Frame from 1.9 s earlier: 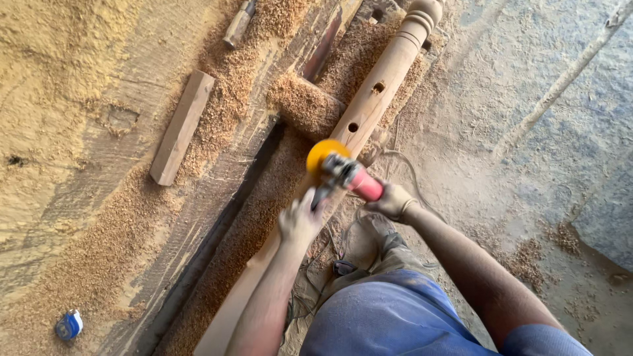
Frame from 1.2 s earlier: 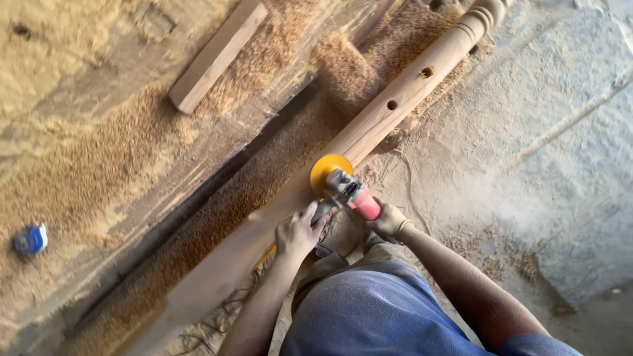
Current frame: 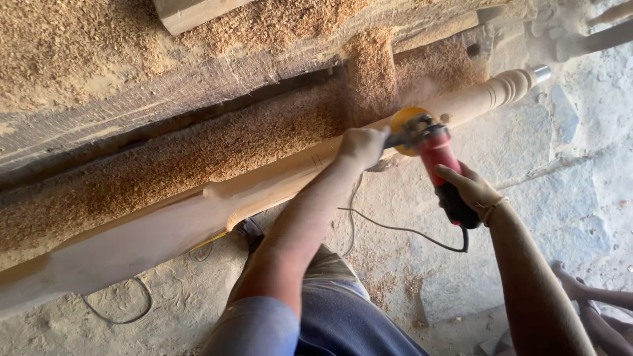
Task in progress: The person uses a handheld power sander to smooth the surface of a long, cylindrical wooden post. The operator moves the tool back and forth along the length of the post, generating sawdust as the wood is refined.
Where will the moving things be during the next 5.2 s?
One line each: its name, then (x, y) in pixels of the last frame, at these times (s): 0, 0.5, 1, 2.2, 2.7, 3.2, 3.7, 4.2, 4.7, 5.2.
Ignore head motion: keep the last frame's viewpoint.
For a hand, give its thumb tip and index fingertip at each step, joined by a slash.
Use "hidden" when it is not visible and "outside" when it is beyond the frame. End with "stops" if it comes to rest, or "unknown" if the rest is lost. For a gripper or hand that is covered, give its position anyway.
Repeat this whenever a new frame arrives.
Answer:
red angle grinder with yellow sanding disc: (434, 147) (302, 173) (413, 136) (327, 179) (263, 209) (402, 166) (346, 196) (326, 185) (406, 159) (405, 166)
long turned wooden post: (139, 240) (139, 240) (139, 240) (139, 241) (135, 243) (133, 244) (139, 229) (165, 248) stops
left hand: (381, 138)/(378, 140) (256, 193)/(248, 172) (179, 269)/(175, 261) (121, 261)/(147, 248) (102, 268)/(132, 248) (96, 270)/(125, 250) (113, 251)/(141, 244) (280, 189)/(269, 167) (372, 149)/(363, 137) (370, 155)/(357, 138)
right hand: (437, 171)/(437, 169) (310, 215)/(324, 173) (396, 162)/(415, 148) (313, 215)/(335, 188) (257, 250)/(285, 211) (374, 195)/(405, 177) (327, 233)/(354, 207) (326, 229)/(347, 187) (396, 190)/(398, 179) (392, 198)/(395, 191)

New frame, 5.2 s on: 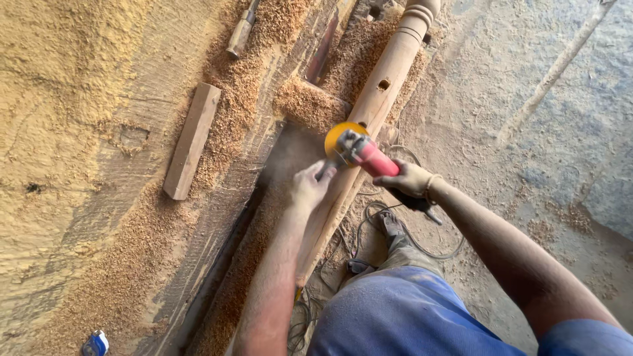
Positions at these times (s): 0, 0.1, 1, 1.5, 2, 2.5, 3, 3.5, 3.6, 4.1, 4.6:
red angle grinder with yellow sanding disc: (367, 153) (367, 168) (347, 188) (338, 240) (378, 250) (381, 265) (381, 247) (314, 292) (294, 322) outside (275, 334)
long turned wooden post: (239, 336) (239, 336) (239, 336) (239, 336) (258, 313) (253, 315) (245, 321) outside stops
left hand: (330, 172)/(319, 164) (332, 186)/(319, 177) (320, 210)/(306, 199) (310, 270)/(296, 256) (266, 355)/(274, 338) outside/(253, 336) outside/(255, 345) outside outside outside outside
right hand: (374, 186)/(382, 173) (375, 198)/(382, 182) (357, 214)/(365, 200) (362, 263)/(360, 239) (393, 282)/(390, 284) (398, 296)/(401, 290) (394, 284)/(399, 274) (344, 320)/(332, 287) (330, 336)/(314, 301) outside/(270, 346) outside/(282, 320)

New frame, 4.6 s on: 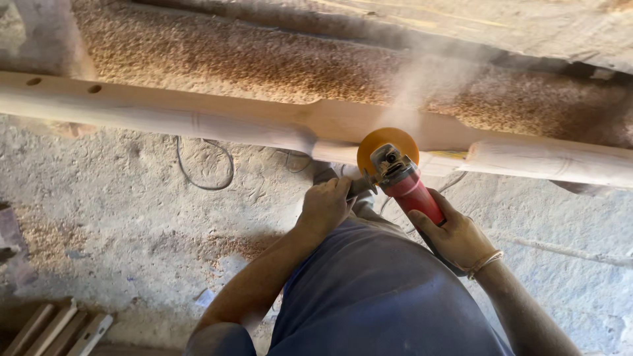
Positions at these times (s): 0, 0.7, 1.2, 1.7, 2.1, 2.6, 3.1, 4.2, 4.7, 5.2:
red angle grinder with yellow sanding disc: (404, 184) (449, 181) (340, 140) (426, 169) (488, 190) (473, 164) (464, 176) (509, 155) (503, 141) (559, 184)
left hand: (357, 197)/(348, 183) (392, 175)/(387, 169) (306, 164)/(292, 158) (374, 180)/(367, 171) (428, 177)/(426, 170) (414, 168)/(408, 158) (411, 177)/(409, 167) (458, 175)/(446, 161) (456, 164)/(442, 153) (499, 183)/(491, 174)
right hand: (415, 214)/(429, 190) (443, 218)/(454, 193) (356, 182)/(366, 149) (426, 211)/(443, 180) (471, 231)/(490, 198) (472, 215)/(481, 177) (460, 217)/(478, 179) (511, 196)/(511, 161) (514, 180)/(508, 151) (543, 222)/(548, 201)

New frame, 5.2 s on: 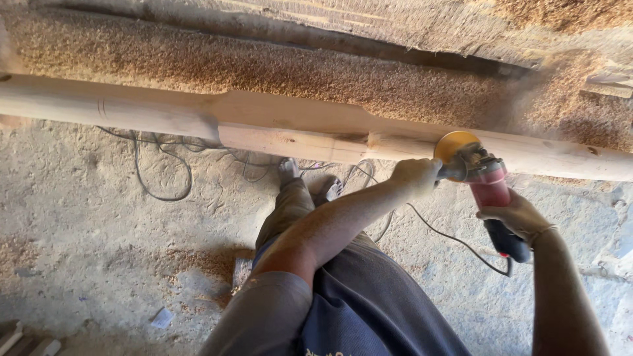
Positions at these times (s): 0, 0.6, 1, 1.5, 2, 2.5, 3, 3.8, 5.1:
red angle grinder with yellow sanding disc: (487, 180) (437, 150) (444, 178) (426, 181) (404, 189) (418, 197) (411, 189) (480, 187) (519, 175)
left hand: (434, 182)/(428, 174) (392, 170)/(381, 159) (393, 187)/(389, 174) (379, 187)/(377, 171) (359, 191)/(360, 176) (371, 185)/(375, 174) (364, 189)/(363, 170) (435, 167)/(436, 166) (465, 149)/(459, 153)
right hand: (475, 216)/(481, 197) (440, 187)/(442, 160) (439, 215)/(447, 180) (420, 214)/(430, 186) (395, 219)/(409, 192) (401, 227)/(418, 206) (398, 222)/(413, 199) (461, 212)/(476, 196) (537, 206)/(510, 206)

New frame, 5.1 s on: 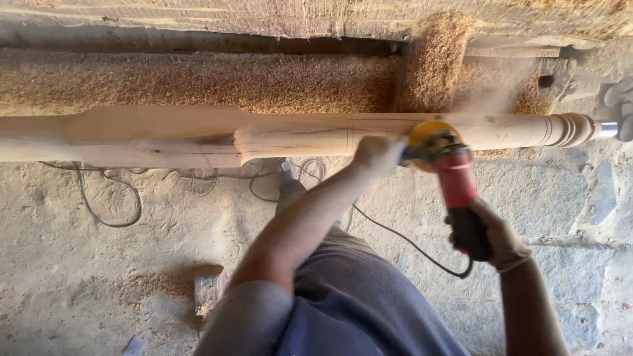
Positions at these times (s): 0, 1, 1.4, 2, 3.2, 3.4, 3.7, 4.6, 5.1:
red angle grinder with yellow sanding disc: (454, 168) (421, 153) (464, 165) (313, 174) (532, 187) (490, 181) (383, 167) (539, 172) (379, 150)
left hand: (399, 148)/(394, 152) (368, 136)/(367, 136) (417, 139)/(411, 147) (267, 185)/(266, 176) (494, 157)/(483, 164) (441, 161)/(440, 159) (336, 177)/(335, 170) (490, 137)/(489, 135) (322, 152)/(320, 147)
right hand: (473, 200)/(453, 202) (449, 184)/(424, 191) (485, 201)/(455, 203) (332, 216)/(340, 186) (531, 210)/(511, 216) (494, 210)/(484, 206) (399, 198)/(399, 188) (555, 198)/(528, 211) (409, 171)/(396, 182)

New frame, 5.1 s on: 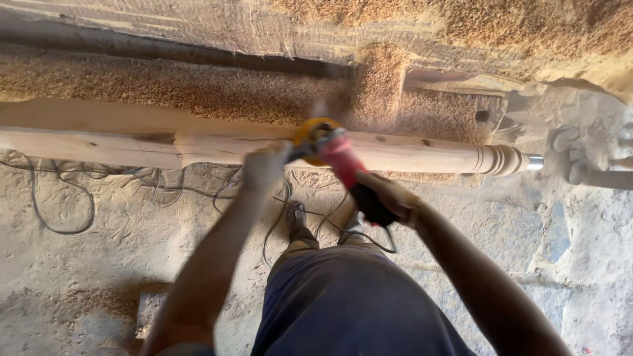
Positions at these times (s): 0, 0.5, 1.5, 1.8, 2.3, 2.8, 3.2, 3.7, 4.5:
red angle grinder with yellow sanding disc: (337, 153) (315, 127) (314, 145) (278, 159) (477, 199) (362, 180) (292, 190) (476, 204) (304, 164)
left hand: (284, 154)/(282, 150) (267, 126)/(261, 132) (259, 147)/(261, 153) (232, 177)/(225, 169) (438, 161)/(430, 167) (312, 175)/(314, 172) (258, 205)/(254, 198) (447, 176)/(438, 178) (264, 182)/(261, 177)
right hand: (361, 173)/(354, 186) (345, 146)/(330, 168) (351, 172)/(335, 182) (320, 188)/(307, 174) (490, 236)/(460, 232) (393, 209)/(380, 197) (328, 226)/(328, 193) (471, 233)/(458, 232) (339, 191)/(340, 182)

